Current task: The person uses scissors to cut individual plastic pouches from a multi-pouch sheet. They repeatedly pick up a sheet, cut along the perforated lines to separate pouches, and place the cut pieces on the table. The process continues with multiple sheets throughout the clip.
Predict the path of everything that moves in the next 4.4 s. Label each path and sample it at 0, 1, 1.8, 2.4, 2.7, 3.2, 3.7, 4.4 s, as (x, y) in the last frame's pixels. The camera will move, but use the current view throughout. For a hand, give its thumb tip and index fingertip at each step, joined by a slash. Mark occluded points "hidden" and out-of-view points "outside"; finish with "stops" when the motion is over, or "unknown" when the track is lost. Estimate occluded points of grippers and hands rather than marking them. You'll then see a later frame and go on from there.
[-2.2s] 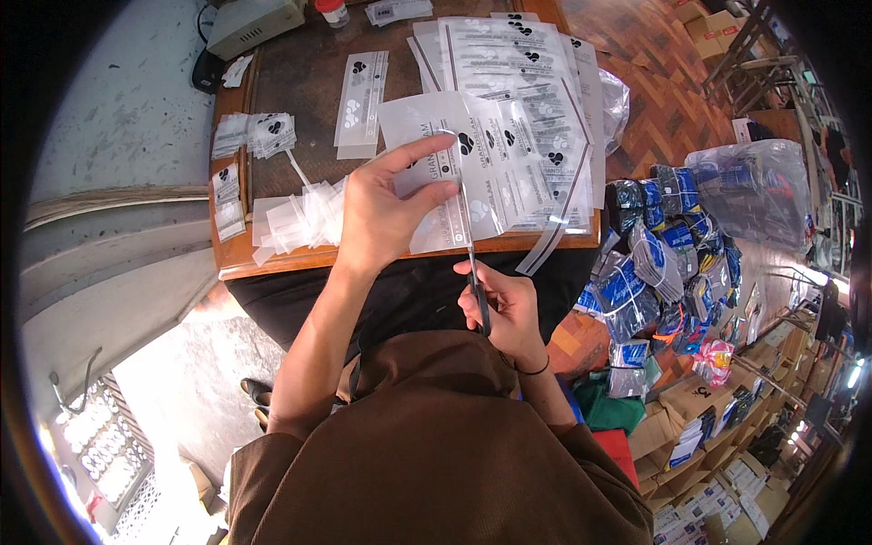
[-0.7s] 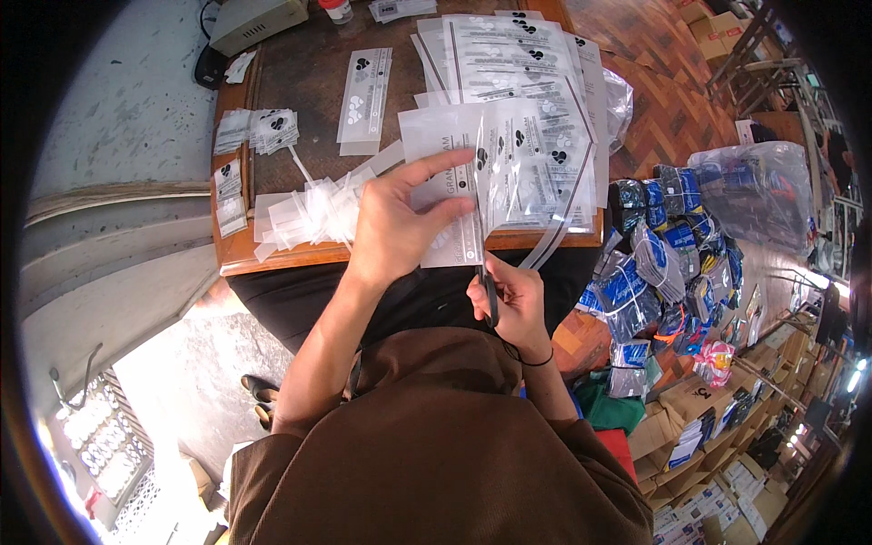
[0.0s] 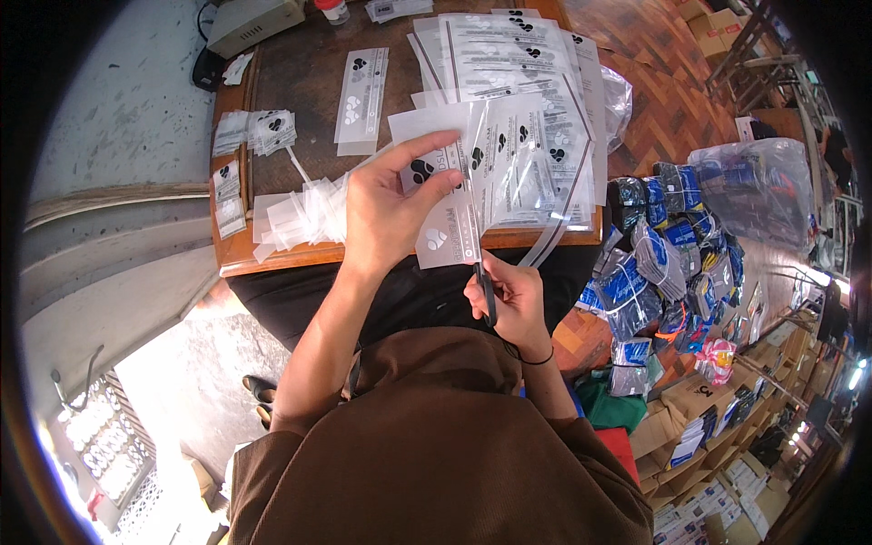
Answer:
black-handled scissors: (480, 259) (486, 263) (459, 226) (456, 228) (453, 213) (435, 212) (478, 233) (494, 234)
translucent printed multi-pouch sheet: (501, 161) (509, 159) (473, 150) (474, 149) (467, 146) (455, 134) (490, 153) (514, 158)
left hand: (459, 179)/(454, 140) (463, 184)/(458, 145) (444, 172)/(441, 135) (447, 172)/(443, 138) (443, 171)/(437, 139) (419, 160)/(407, 122) (457, 158)/(449, 124) (458, 169)/(453, 137)
right hand: (462, 290)/(464, 250) (460, 275)/(464, 235) (449, 252)/(453, 219) (447, 250)/(454, 217) (447, 246)/(450, 209) (442, 239)/(444, 222) (466, 247)/(459, 208) (473, 237)/(465, 206)

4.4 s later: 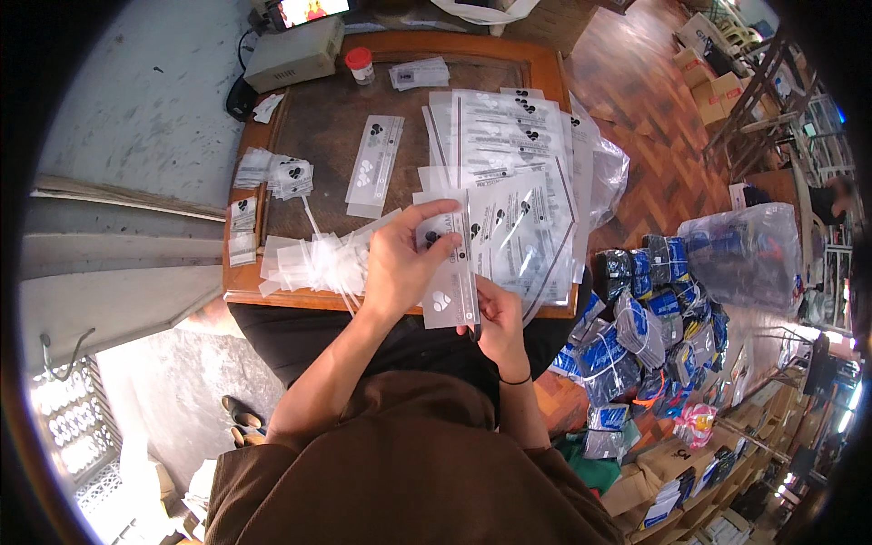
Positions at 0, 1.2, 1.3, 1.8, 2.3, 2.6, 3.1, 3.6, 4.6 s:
black-handled scissors: (476, 302) (489, 316) (494, 320) (490, 299) (488, 284) (486, 315) (480, 320) stops
plastic pouch piece with white logo: hidden (456, 310) (458, 313) (456, 312) (437, 306) (389, 315) (381, 346) stops
plastic pouch piece with black logo: hidden (453, 248) (455, 251) (454, 252) (436, 245) (408, 260) (403, 300) (400, 305) (397, 305)
left hand: (449, 242)/(449, 212) (460, 251)/(461, 223) (461, 253)/(461, 224) (458, 256)/(459, 227) (444, 250)/(443, 222) (423, 275)/(429, 243) (417, 310)/(428, 283) stops
right hand: (456, 304)/(452, 275) (470, 314)/(468, 285) (470, 313)/(469, 284) (470, 311)/(466, 281) (476, 314)/(468, 291) (501, 369)/(489, 339) (495, 369)/(482, 333) (488, 372)/(476, 335) (487, 366)/(478, 333)

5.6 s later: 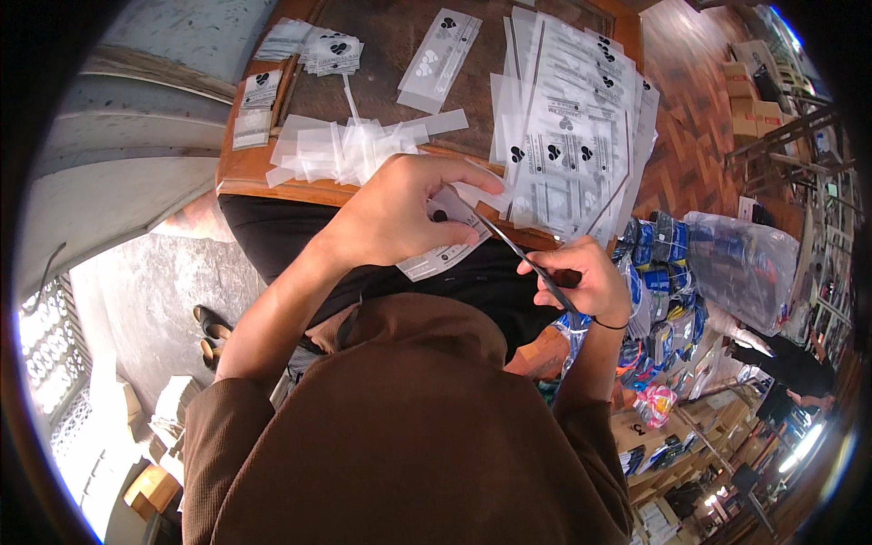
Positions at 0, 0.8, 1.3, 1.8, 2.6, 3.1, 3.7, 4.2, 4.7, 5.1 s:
black-handled scissors: (522, 253) (507, 200) (527, 203) (531, 186) (505, 268) (503, 270) (500, 269) (501, 270) (502, 270) (509, 274)
plastic pouch piece with white logo: (422, 256) (428, 262) (449, 255) (444, 236) (441, 248) (443, 258) (441, 259) (439, 260) (441, 261) (437, 252)
plastic pouch piece with black logo: (452, 218) (449, 203) (472, 194) (473, 174) (490, 183) (495, 194) (490, 194) (489, 192) (493, 191) (483, 176)
blank translucent plastic offcut: (488, 195) (389, 142) (335, 138) hidden hidden hidden hidden hidden hidden hidden
left hand: (460, 236)/(487, 193) (391, 156)/(394, 132) (341, 153)/(334, 123) (398, 191)/(399, 171) (457, 239)/(474, 197) (459, 249)/(477, 207) (457, 250)/(472, 207) (455, 251)/(473, 206) (459, 254)/(478, 208) (451, 242)/(467, 192)
right hand: (532, 301)/(524, 266) (455, 239)/(477, 211) (478, 230)/(500, 203) (473, 213)/(499, 185) (516, 334)/(506, 286) (513, 332)/(504, 290) (510, 330)/(500, 288) (509, 324)/(499, 285) (511, 325)/(502, 284) (515, 320)/(511, 287)

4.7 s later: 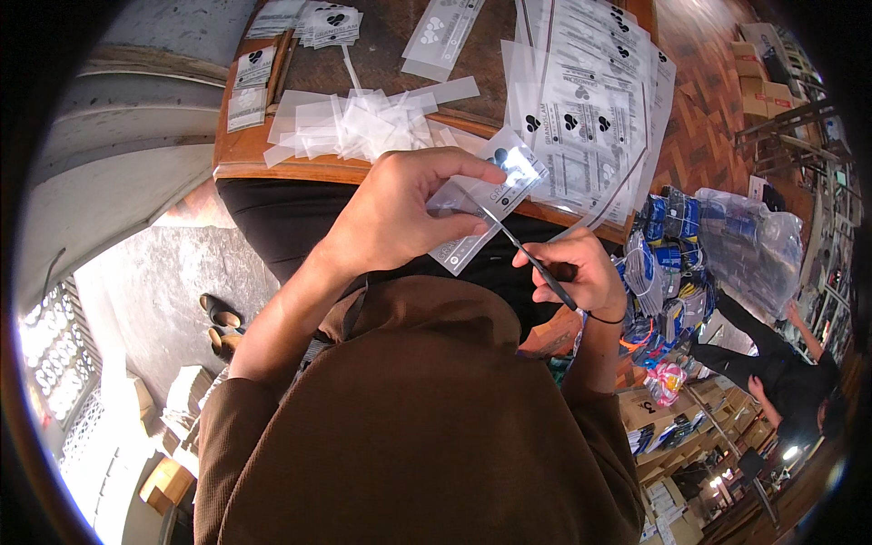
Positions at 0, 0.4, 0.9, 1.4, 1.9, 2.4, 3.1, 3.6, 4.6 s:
black-handled scissors: (519, 245) (526, 250) (557, 166) (589, 175) (598, 162) (540, 161) (509, 152) (463, 217) (465, 212)
plastic pouch piece with white logo: (455, 237) (450, 227) (464, 236) (345, 164) (371, 166) (445, 158) (432, 160) (413, 139) (416, 139)
plastic pouch piece with black logo: (510, 162) (499, 146) (510, 166) (545, 169) (559, 162) hidden hidden hidden hidden
left hand: (474, 229)/(494, 180) (465, 216)/(481, 163) (476, 230)/(492, 178) (345, 135)/(352, 122) (361, 138)/(364, 124) (426, 147)/(412, 111) (434, 167)/(437, 157) (411, 141)/(423, 130) (412, 143)/(424, 132)
right hand: (529, 303)/(518, 260) (533, 298)/(528, 263) (508, 194)/(527, 162) (544, 191)/(566, 166) (564, 177)/(583, 153) (488, 186)/(516, 155) (473, 207)/(473, 156) (448, 260)/(447, 220) (450, 257)/(450, 219)

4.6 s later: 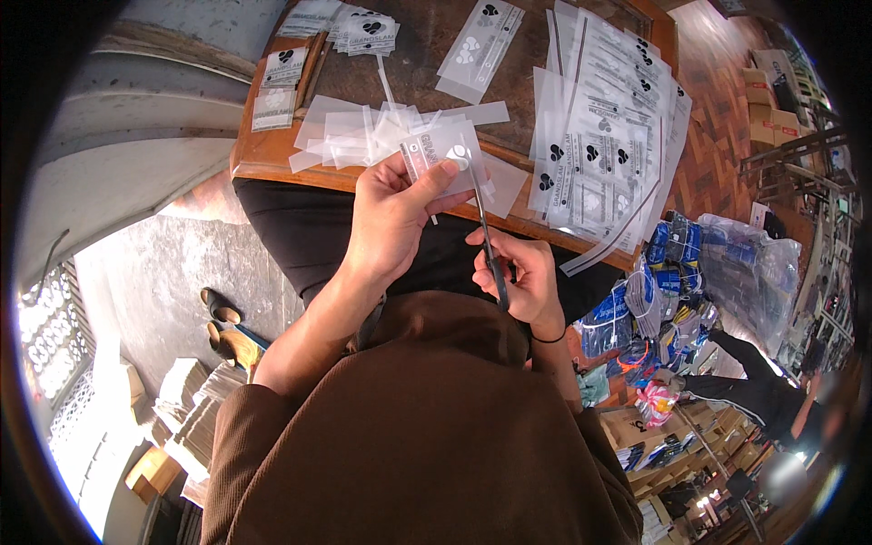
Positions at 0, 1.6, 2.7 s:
black-handled scissors: (486, 234) (469, 212) (506, 219)
plastic pouch piece with white logo: (446, 159) (409, 163) (273, 107)
left hand: (445, 164)/(455, 154) (414, 163)/(421, 161) (266, 123)/(235, 115)
right hand: (469, 277)/(471, 240) (465, 244)/(459, 231) (482, 253)/(488, 223)

